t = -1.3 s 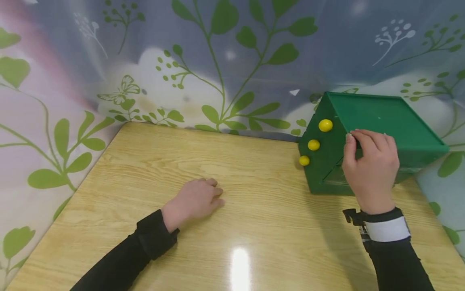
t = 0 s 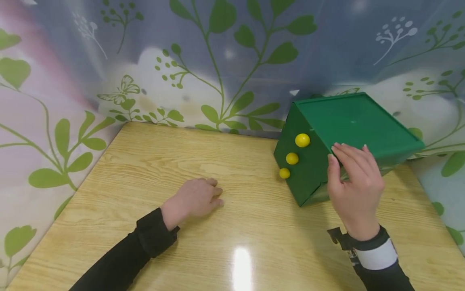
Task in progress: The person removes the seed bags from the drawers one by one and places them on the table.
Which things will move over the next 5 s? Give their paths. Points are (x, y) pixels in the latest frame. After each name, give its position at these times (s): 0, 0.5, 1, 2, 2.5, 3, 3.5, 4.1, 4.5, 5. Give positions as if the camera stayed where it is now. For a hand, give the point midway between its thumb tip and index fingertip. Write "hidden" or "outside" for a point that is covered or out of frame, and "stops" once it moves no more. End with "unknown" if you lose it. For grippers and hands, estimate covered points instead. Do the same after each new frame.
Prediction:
green plastic drawer cabinet: (340, 139) (319, 144) (299, 146) (277, 149) (271, 148) (268, 143) (266, 135) (268, 129) stops
green drawer with yellow knob: (307, 139) (290, 149) (277, 156) (264, 166) (263, 168) (266, 162) (267, 154) (266, 145) stops
left hand: (224, 196) (224, 196) (223, 195) (230, 165) (233, 154) (235, 152) (235, 146) (236, 137) stops
right hand: (327, 151) (315, 160) (306, 164) (300, 168) (300, 166) (300, 153) (299, 145) (297, 136) stops

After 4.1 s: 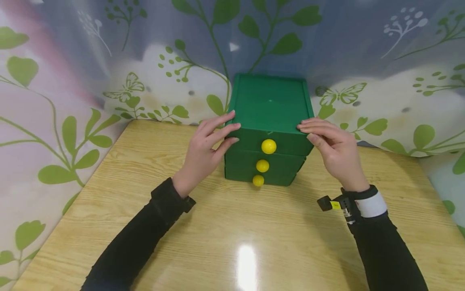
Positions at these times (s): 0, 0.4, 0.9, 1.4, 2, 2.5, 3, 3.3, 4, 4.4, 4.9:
green drawer with yellow knob: (269, 143) (268, 143) (268, 142) (268, 142) (267, 143) (268, 149) (269, 161) (270, 168) (268, 177) (268, 183) (268, 186)
left hand: (239, 134) (238, 133) (238, 133) (232, 127) (229, 127) stops
right hand: (301, 134) (300, 133) (301, 130) (279, 144) (263, 151) (263, 163) (264, 178) (265, 187) (265, 206) (264, 219) (265, 225)

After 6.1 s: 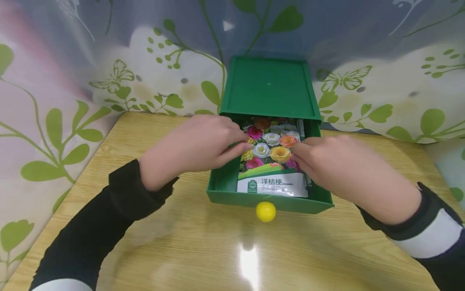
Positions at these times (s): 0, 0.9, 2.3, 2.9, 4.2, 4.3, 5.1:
lisianthus seed bag with white bottom label: (271, 158) (264, 158) (255, 161) (222, 160) (196, 137) (199, 140) (203, 150)
left hand: (243, 152) (237, 160) (237, 141) (206, 138) (185, 127) (189, 130) (198, 141)
right hand: (294, 163) (287, 159) (284, 161) (256, 178) (260, 182) stops

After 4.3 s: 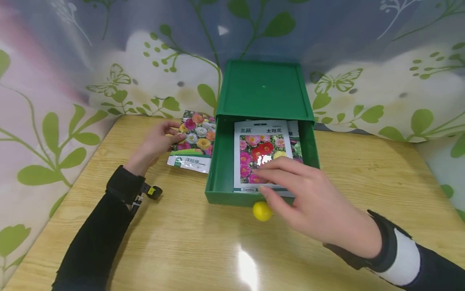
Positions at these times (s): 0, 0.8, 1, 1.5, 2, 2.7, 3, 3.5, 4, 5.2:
lisianthus seed bag with white bottom label: (195, 141) (200, 152) (200, 153) (204, 153) stops
white-bordered portulaca seed bag: (262, 154) (262, 154) (262, 154) (262, 154) (262, 154) (263, 157) (263, 156) (264, 156) (269, 153) (230, 157)
left hand: (186, 132) (195, 143) (194, 143) (204, 120) (240, 137) (239, 156) (239, 157) (246, 154) (248, 138) (219, 133)
right hand: (256, 182) (256, 181) (257, 176) (278, 154) (278, 154) (282, 158) (280, 160) (277, 150) (281, 149) (270, 163)

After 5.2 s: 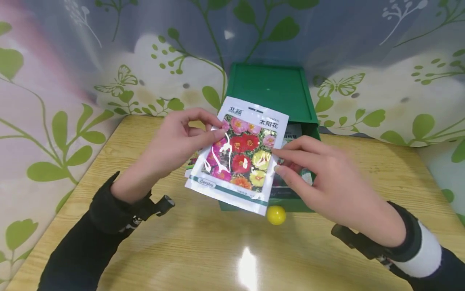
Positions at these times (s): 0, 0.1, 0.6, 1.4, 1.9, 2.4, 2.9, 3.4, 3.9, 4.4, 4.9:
white-bordered portulaca seed bag: (238, 155) (233, 153) (184, 127) (173, 143) (175, 149) (177, 151) (176, 142) stops
zinnia seed bag with dark green band: (289, 139) (289, 139) (289, 139) (289, 139) (289, 139) (289, 139) (289, 139) (266, 155) stops
left hand: (224, 133) (218, 131) (172, 113) (163, 131) (166, 138) (166, 143) (182, 135) (216, 124) (245, 142) (247, 150) (248, 151)
right hand: (273, 164) (270, 166) (261, 195) (260, 191) (255, 188) (266, 173) (286, 156) (274, 164) (287, 155) stops

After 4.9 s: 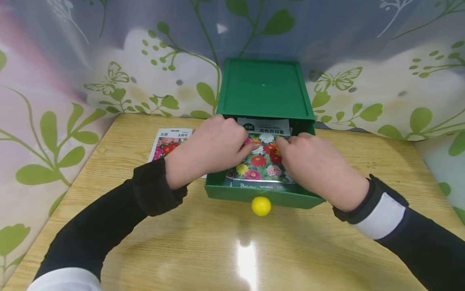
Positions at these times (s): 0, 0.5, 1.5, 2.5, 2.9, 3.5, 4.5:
zinnia seed bag with dark green band: (262, 156) (261, 154) (263, 156) (246, 170) (220, 152) (163, 118) (139, 144)
left hand: (243, 150) (242, 149) (247, 137) (232, 150) (213, 134) (151, 102) (134, 132)
right hand: (282, 155) (283, 155) (277, 148) (273, 169) (250, 180) (247, 186) (249, 189)

